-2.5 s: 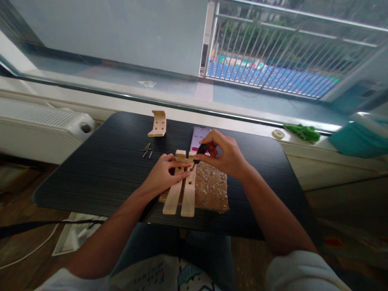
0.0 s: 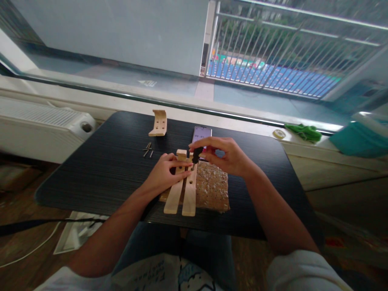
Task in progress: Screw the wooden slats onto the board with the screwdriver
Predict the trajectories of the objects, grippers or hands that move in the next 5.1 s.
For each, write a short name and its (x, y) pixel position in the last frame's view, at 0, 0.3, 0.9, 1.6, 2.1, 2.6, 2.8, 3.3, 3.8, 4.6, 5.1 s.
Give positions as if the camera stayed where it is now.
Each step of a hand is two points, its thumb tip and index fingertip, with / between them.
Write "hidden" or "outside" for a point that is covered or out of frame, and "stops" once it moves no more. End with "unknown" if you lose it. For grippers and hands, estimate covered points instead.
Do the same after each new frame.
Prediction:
right hand: (201, 154)/(188, 149) (201, 155)/(190, 148) (197, 158)/(192, 147) (196, 159)/(196, 148) (195, 158)/(197, 147) (196, 157)/(194, 147) (201, 155)/(194, 147) (199, 156)/(194, 149) (200, 157)/(195, 150) (196, 159)/(196, 148) (194, 159)/(198, 148)

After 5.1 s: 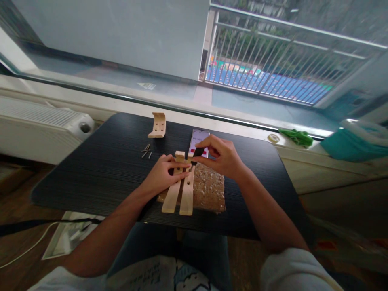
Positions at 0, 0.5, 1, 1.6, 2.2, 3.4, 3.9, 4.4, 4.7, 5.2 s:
right hand: (192, 160)/(195, 149) (189, 158)/(196, 146) (197, 156)/(195, 149) (198, 157)/(191, 148) (199, 156)/(189, 148) (193, 160)/(199, 150) (192, 157)/(200, 150) (191, 159)/(195, 150) (197, 157)/(194, 149) (200, 156)/(193, 148)

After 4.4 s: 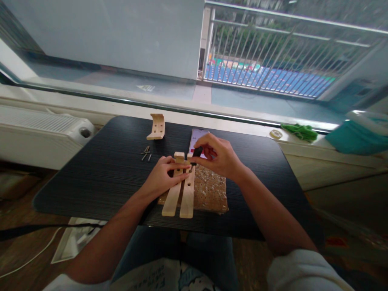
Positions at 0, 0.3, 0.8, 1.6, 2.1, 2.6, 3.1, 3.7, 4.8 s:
right hand: (190, 160)/(194, 150) (196, 158)/(192, 149) (199, 157)/(192, 149) (193, 160)/(196, 150) (193, 161)/(199, 151) (191, 160)/(202, 152) (191, 158)/(196, 150) (199, 158)/(192, 151) (197, 157)/(192, 150)

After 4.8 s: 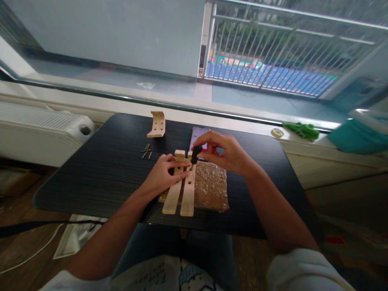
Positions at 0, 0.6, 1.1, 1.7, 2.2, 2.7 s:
right hand: (198, 155)/(193, 148) (196, 156)/(200, 147) (194, 157)/(204, 148) (192, 155)/(197, 147) (199, 156)/(195, 147) (197, 154)/(186, 148)

